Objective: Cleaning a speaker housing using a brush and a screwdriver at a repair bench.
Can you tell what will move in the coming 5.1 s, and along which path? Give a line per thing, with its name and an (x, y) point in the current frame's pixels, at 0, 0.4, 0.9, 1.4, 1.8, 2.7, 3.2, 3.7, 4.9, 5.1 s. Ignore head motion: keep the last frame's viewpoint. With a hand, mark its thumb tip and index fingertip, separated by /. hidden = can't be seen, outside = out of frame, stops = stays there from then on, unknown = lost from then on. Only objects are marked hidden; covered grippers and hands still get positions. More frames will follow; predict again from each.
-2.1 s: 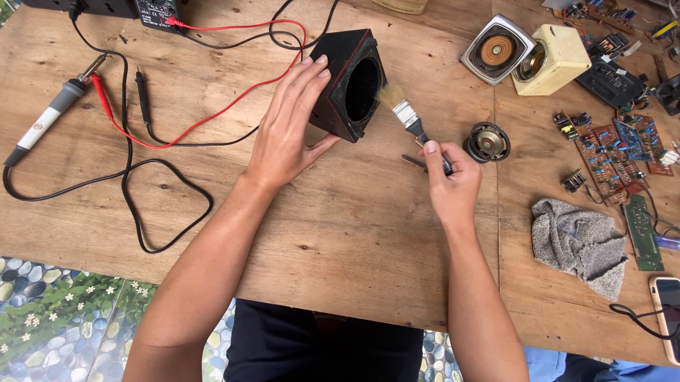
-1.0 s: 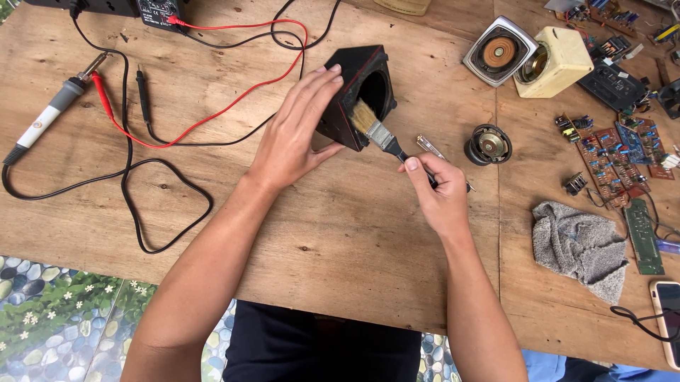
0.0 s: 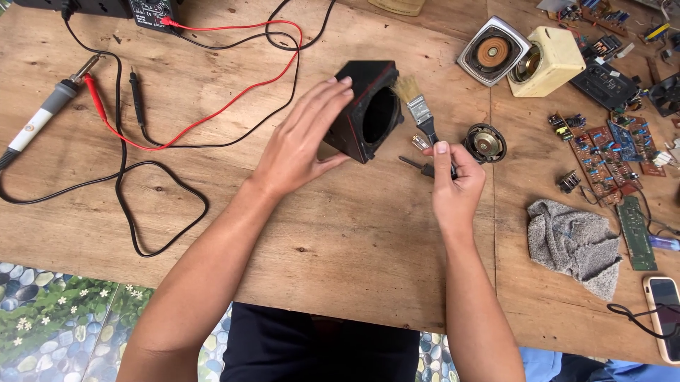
black speaker housing: (363, 109) (367, 118) (347, 85) (356, 96) (373, 125) (345, 100) (330, 86) (334, 85) (323, 121) (325, 123)
paintbrush with black handle: (426, 125) (402, 141) (391, 153) (429, 128) (411, 140) (408, 131) (422, 127) (377, 143) (401, 135) (386, 146)
left hand: (349, 159)/(351, 92) (349, 162)/(360, 97) (349, 135)/(319, 72) (354, 147)/(334, 80) (356, 168)/(366, 102) (336, 134)/(309, 79) (309, 102)/(295, 83) (310, 108)/(298, 89) (271, 93)/(304, 94) (273, 88)/(307, 92)
right hand: (441, 142)/(424, 152) (420, 151)/(406, 159) (409, 162)/(401, 172) (444, 144)/(428, 156) (427, 153)/(413, 159) (424, 150)/(411, 159) (426, 157)/(410, 161) (399, 162)/(391, 160) (414, 159)/(399, 166) (406, 162)/(393, 168)

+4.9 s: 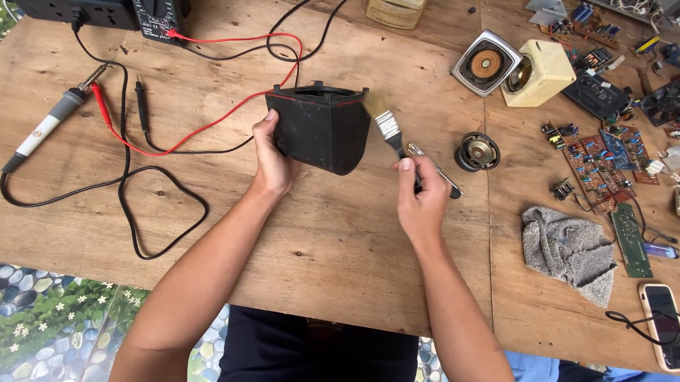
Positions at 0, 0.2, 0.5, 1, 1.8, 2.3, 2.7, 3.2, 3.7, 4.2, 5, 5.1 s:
black speaker housing: (320, 127) (321, 129) (316, 127) (305, 105) (310, 92) (309, 94) (327, 103) (315, 98) (318, 103) (315, 102) (334, 131) (337, 132)
paintbrush with black handle: (395, 141) (381, 151) (397, 139) (394, 149) (354, 169) (353, 171) (352, 173) (363, 166) (377, 166) (388, 152) (429, 145) (406, 148)
left hand: (270, 101)/(302, 102) (272, 96)/(304, 100) (266, 98)/(299, 99) (250, 98)/(278, 95) (259, 111)/(322, 116) (255, 105)/(316, 110) (274, 111)/(306, 93) (263, 104)/(309, 95) (265, 97)/(316, 92) (270, 97)/(322, 103) (285, 108)/(313, 88) (299, 112)/(318, 86)
right hand: (408, 164)/(393, 171) (400, 167)/(388, 173) (410, 164)/(396, 173) (411, 168)/(402, 185) (370, 181)/(369, 186) (373, 176)/(374, 174) (368, 181)/(369, 179) (382, 168)/(381, 162) (398, 165)/(394, 161) (404, 162)/(396, 162) (434, 158)/(419, 158) (423, 160)/(408, 162)

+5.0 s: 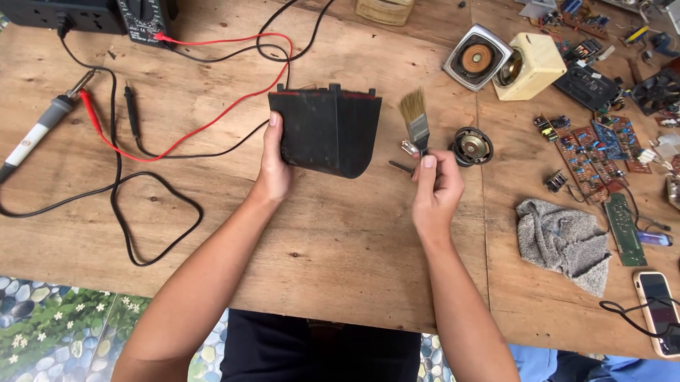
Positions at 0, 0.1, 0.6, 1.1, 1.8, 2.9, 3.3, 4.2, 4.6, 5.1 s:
black speaker housing: (326, 131) (329, 132) (331, 116) (342, 132) (347, 135) (349, 127) stops
paintbrush with black handle: (422, 142) (399, 146) (398, 146) (422, 153) (408, 153) (413, 150) (423, 167) (422, 160) (421, 138) (414, 153)
left hand: (276, 109)/(303, 88) (289, 112)/(309, 86) (304, 140)/(289, 88) (335, 182)/(289, 101) (350, 177)/(322, 93) (348, 167)/(319, 94) (350, 165)/(322, 92) (358, 163)/(339, 93) stops
right hand: (426, 155)/(412, 155) (416, 157)/(402, 160) (409, 146)/(397, 149) (426, 156)/(427, 148) (416, 168)/(429, 162) (456, 161)/(447, 162) (497, 157)/(466, 168) (496, 149)/(463, 160) (478, 146)/(453, 150) (471, 152)/(451, 149)

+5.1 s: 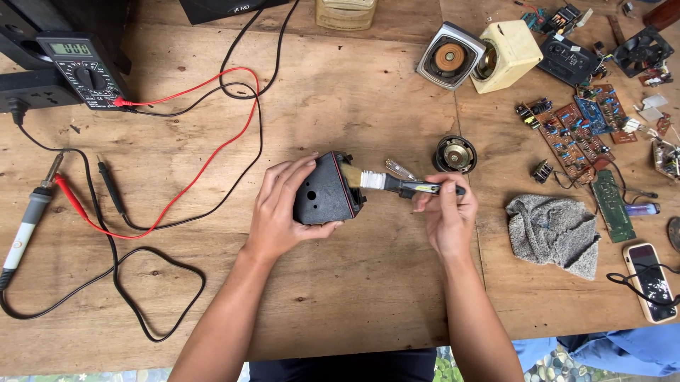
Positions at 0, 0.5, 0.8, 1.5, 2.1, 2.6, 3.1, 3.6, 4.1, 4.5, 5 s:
black speaker housing: (327, 189) (329, 192) (330, 196) (329, 192) (322, 191) (322, 179) (319, 171) (319, 171) (319, 171) (318, 175) (329, 194)
paintbrush with black handle: (395, 185) (391, 182) (397, 178) (392, 150) (369, 199) (377, 208) stops
black screwdriver: (409, 193) (409, 193) (409, 193) (409, 193) (409, 193) (409, 193) (409, 193) (409, 193) (412, 203) (406, 218) (386, 240)
left hand: (342, 217)/(315, 162) (344, 221)/(319, 164) (346, 225)/(324, 168) (343, 220)/(316, 162) (340, 217)/(307, 158) (336, 205)/(301, 151) (325, 196)/(292, 145) (323, 194)/(292, 143) (333, 193)/(302, 149) (326, 200)/(281, 145) (330, 214)/(303, 156)
right hand: (451, 182)/(431, 178) (442, 177)/(427, 178) (450, 174)/(436, 178) (411, 179)/(409, 164) (370, 215)/(377, 219) (400, 186)/(402, 201) (398, 186)/(395, 198) (407, 182)/(401, 194) (401, 194)/(400, 193) (405, 204)/(409, 193) (392, 182)/(412, 170)

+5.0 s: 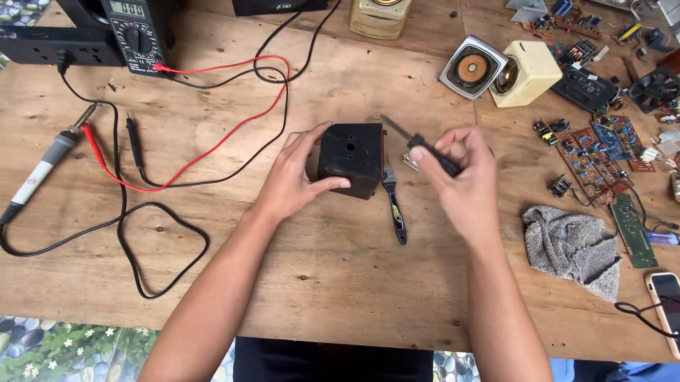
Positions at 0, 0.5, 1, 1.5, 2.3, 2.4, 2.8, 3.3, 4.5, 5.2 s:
black screwdriver: (424, 147) (386, 104) (371, 105) (361, 108) (363, 115) (365, 117) (365, 115) (361, 135) (452, 118) (427, 159)
right hand: (416, 152)/(438, 141) (379, 100)/(397, 110) (362, 106)/(397, 124) (352, 120)/(354, 110) (346, 131)/(368, 135) (350, 135)/(359, 129) (348, 130)/(361, 124) (346, 153)/(353, 137) (463, 104)/(457, 83) (422, 149)/(425, 123)

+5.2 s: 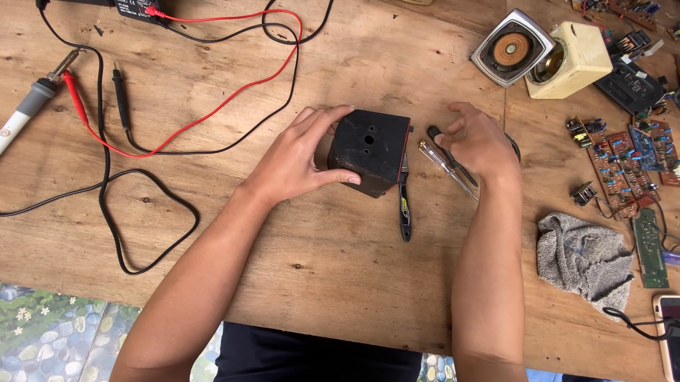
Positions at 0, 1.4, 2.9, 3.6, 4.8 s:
black speaker housing: (370, 151) (368, 152) (357, 138) (365, 140) (368, 155)
clear tester screwdriver: (447, 169) (441, 174) (481, 179) (482, 182) (450, 177)
left hand: (360, 182)/(353, 105) (360, 188)/(351, 91) (353, 177)/(340, 106) (347, 183)/(343, 107) (331, 184)/(364, 123)
right hand: (443, 139)/(451, 109) (441, 191)/(456, 183) (455, 176)/(475, 163) (453, 178)/(487, 170) (423, 173)/(432, 166)

